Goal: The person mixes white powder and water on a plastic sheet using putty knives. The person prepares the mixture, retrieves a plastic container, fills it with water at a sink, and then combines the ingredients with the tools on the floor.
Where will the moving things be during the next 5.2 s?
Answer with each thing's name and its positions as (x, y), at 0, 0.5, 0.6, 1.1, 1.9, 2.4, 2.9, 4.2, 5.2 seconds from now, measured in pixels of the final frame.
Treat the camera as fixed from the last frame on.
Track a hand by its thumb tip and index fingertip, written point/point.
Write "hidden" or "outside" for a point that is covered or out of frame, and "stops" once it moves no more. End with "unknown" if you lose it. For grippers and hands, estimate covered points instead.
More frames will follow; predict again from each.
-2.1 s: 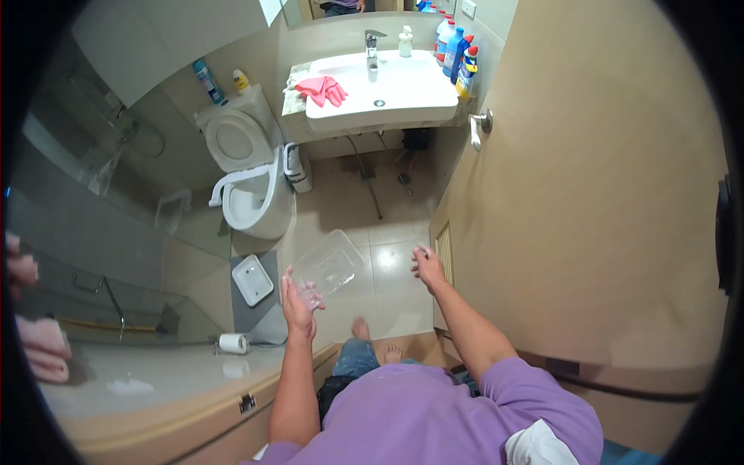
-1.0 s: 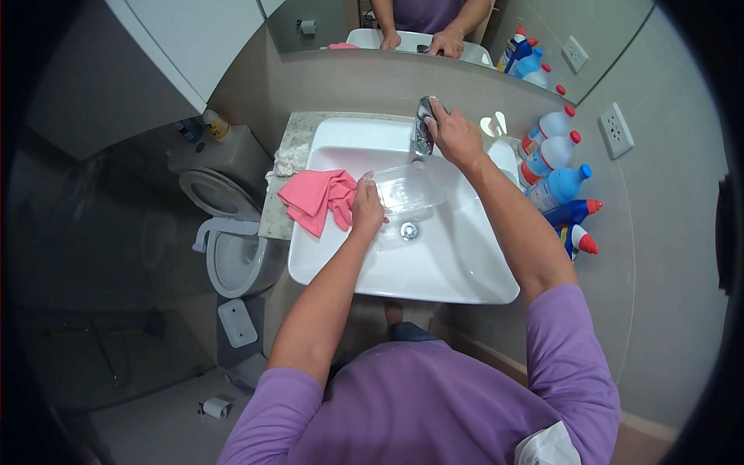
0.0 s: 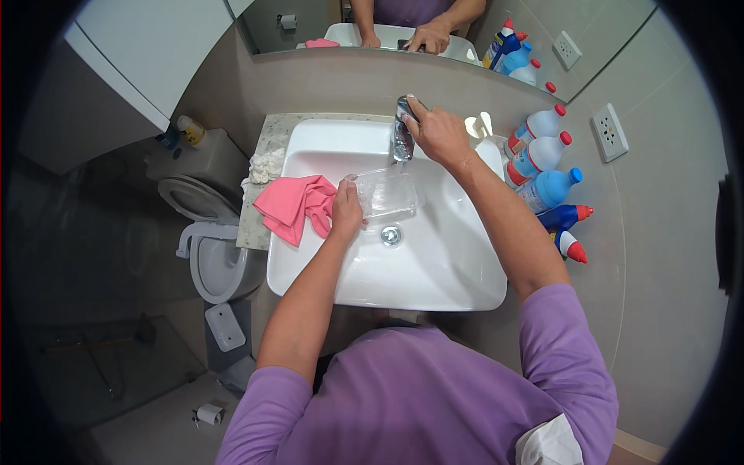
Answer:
clear plastic container: (385, 195) (384, 196) (385, 196) (384, 199) (355, 222) (273, 347) (266, 449) outside outside
left hand: (352, 184)/(358, 177) (352, 186)/(358, 179) (353, 186)/(358, 180) (352, 188)/(358, 181) (310, 224)/(316, 215) (240, 364)/(241, 348) outside/(249, 459) outside outside
right hand: (408, 118)/(414, 101) (408, 118)/(413, 101) (407, 117)/(414, 100) (408, 119)/(414, 100) (453, 183)/(447, 158) (348, 286)/(336, 269) (297, 387)/(289, 376) (295, 352)/(308, 338) (281, 450)/(284, 437)

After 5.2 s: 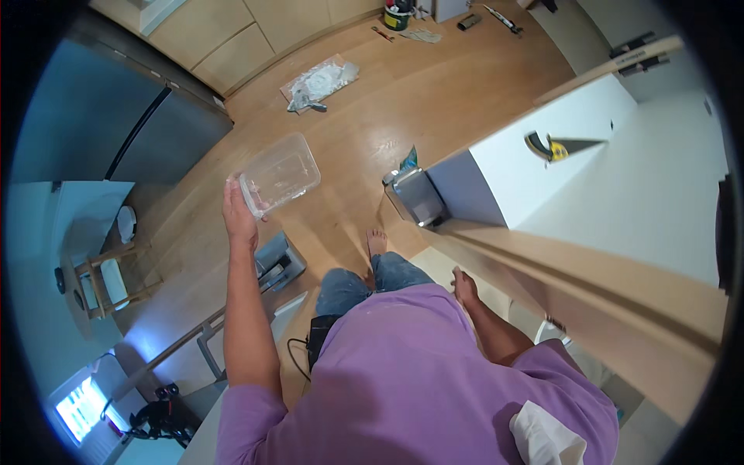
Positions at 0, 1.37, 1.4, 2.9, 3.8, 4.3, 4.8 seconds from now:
clear plastic container: (279, 176) (273, 90) (276, 90) (297, 90) (297, 88) (284, 87) (278, 91)
left hand: (237, 180)/(247, 170) (254, 91)/(257, 90) (255, 91)/(259, 90) (282, 90)/(286, 90) (282, 89)/(286, 89) (269, 88)/(272, 89) (262, 97)/(264, 97)
right hand: (459, 271)/(457, 273) (388, 121)/(389, 125) (389, 122)/(390, 126) (331, 104)/(335, 103) (336, 101)/(341, 99) (354, 79)/(368, 81) (362, 81)/(364, 83)

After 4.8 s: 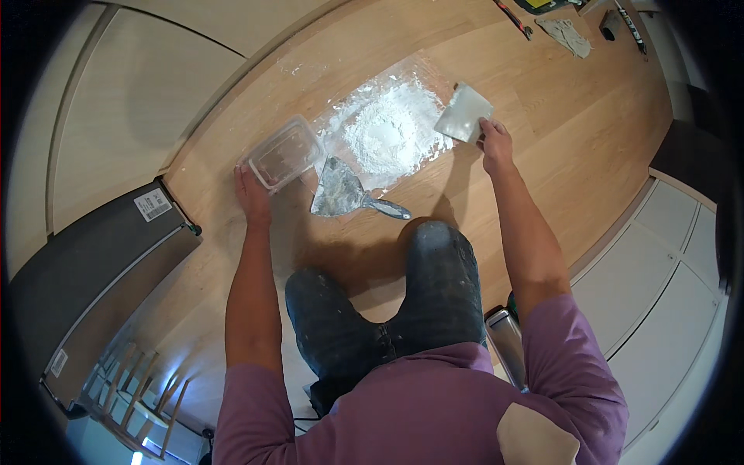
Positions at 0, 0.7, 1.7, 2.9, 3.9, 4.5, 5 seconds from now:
clear plastic container: (282, 155) (294, 150) (301, 151) stops
rectangular metal scraper: (464, 113) (476, 168) (450, 178) (399, 184) (436, 138) (415, 84) (376, 112)
wide putty knife with handle: (345, 193) (345, 193) (345, 193) (263, 290) (270, 289) (275, 290) (270, 278)
left hand: (245, 165)/(250, 156) (261, 169)/(265, 163) (324, 218)/(331, 223) (307, 299)/(306, 293) (306, 296)/(303, 289) (313, 299)/(308, 290) (311, 293)/(308, 287)
right hand: (480, 119)/(479, 121) (497, 180)/(497, 177) (467, 183)/(461, 179) (412, 192)/(408, 191) (451, 143)/(450, 136) (423, 73)/(423, 72) (399, 102)/(391, 96)

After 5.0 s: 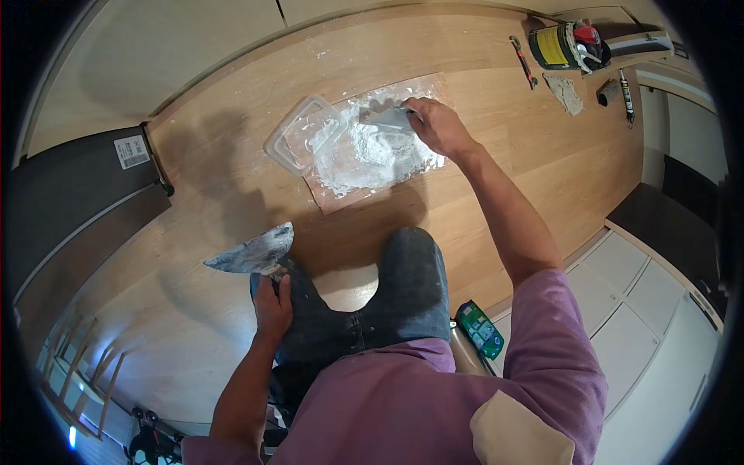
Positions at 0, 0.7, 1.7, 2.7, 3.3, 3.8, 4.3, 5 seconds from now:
rectangular metal scraper: (388, 117) (375, 104) (423, 147) (374, 172) (418, 150) (415, 136) (366, 164) (370, 161)
wide putty knife with handle: (258, 255) (260, 255) (260, 248) (264, 247) (339, 207) stops
left hand: (285, 278)/(281, 272) (287, 279)/(283, 273) (285, 274)/(280, 268) (291, 271)/(282, 267) (320, 237)/(309, 232) (273, 146)/(273, 150) (264, 147)/(275, 145) (258, 150)/(271, 146)
right hand: (411, 114)/(405, 106) (373, 91)/(363, 86) (430, 143)/(432, 141) (394, 174)/(390, 168) (421, 163)/(423, 154) (420, 155)/(422, 139) (388, 176)/(386, 153) (395, 176)/(390, 153)

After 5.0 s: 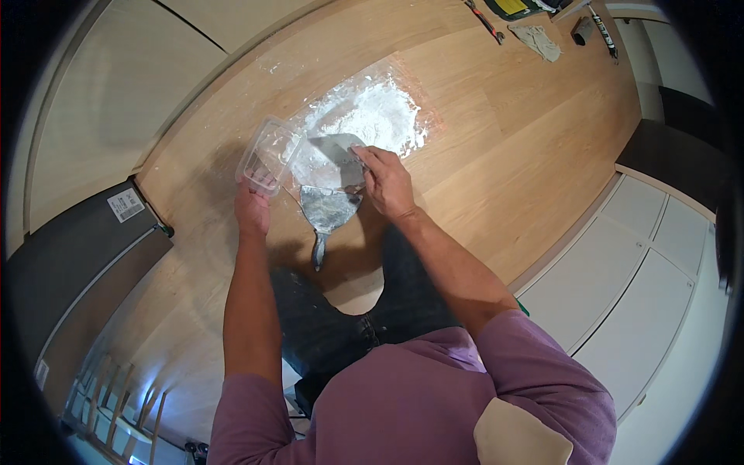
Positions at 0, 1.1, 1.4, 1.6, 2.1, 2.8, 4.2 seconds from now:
clear plastic container: (270, 156) (290, 155) (295, 150) (299, 149) (278, 151) (291, 150) (269, 169)
rectangular metal scraper: (341, 159) (405, 145) (411, 147) (415, 150) (413, 147) (408, 156) (381, 141)
left hand: (238, 176)/(252, 168) (250, 170)/(264, 164) (256, 165)/(269, 161) (257, 163)/(272, 158) (239, 170)/(256, 162) (253, 167)/(266, 161) (238, 189)/(251, 182)
right hand: (370, 168)/(359, 146) (413, 165)/(414, 149) (419, 166)/(420, 152) (424, 164)/(419, 158) (431, 150)/(423, 148) (425, 158)/(417, 155) (390, 136)/(393, 137)

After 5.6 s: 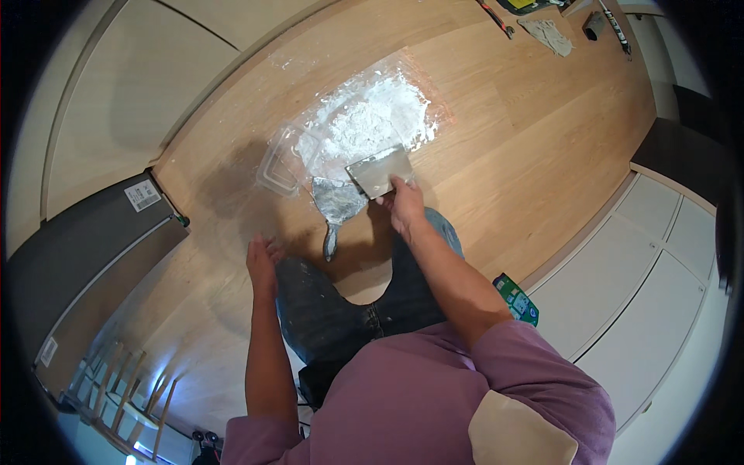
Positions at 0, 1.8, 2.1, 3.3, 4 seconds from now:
clear plastic container: (287, 160) (241, 176) (230, 174) stops
rectangular metal scraper: (380, 171) (377, 89) (370, 111) (359, 141) (388, 162)
wide putty knife with handle: (337, 205) (337, 205) (337, 205) (342, 203) (284, 236)
left hand: (258, 236)/(263, 231) (225, 203)/(220, 192) (221, 201)/(218, 191) (353, 240)/(337, 235) (290, 277)/(283, 274)
right hand: (391, 175)/(386, 172) (374, 87)/(372, 80) (391, 113)/(388, 103) (363, 154)/(354, 140) (403, 162)/(398, 157)

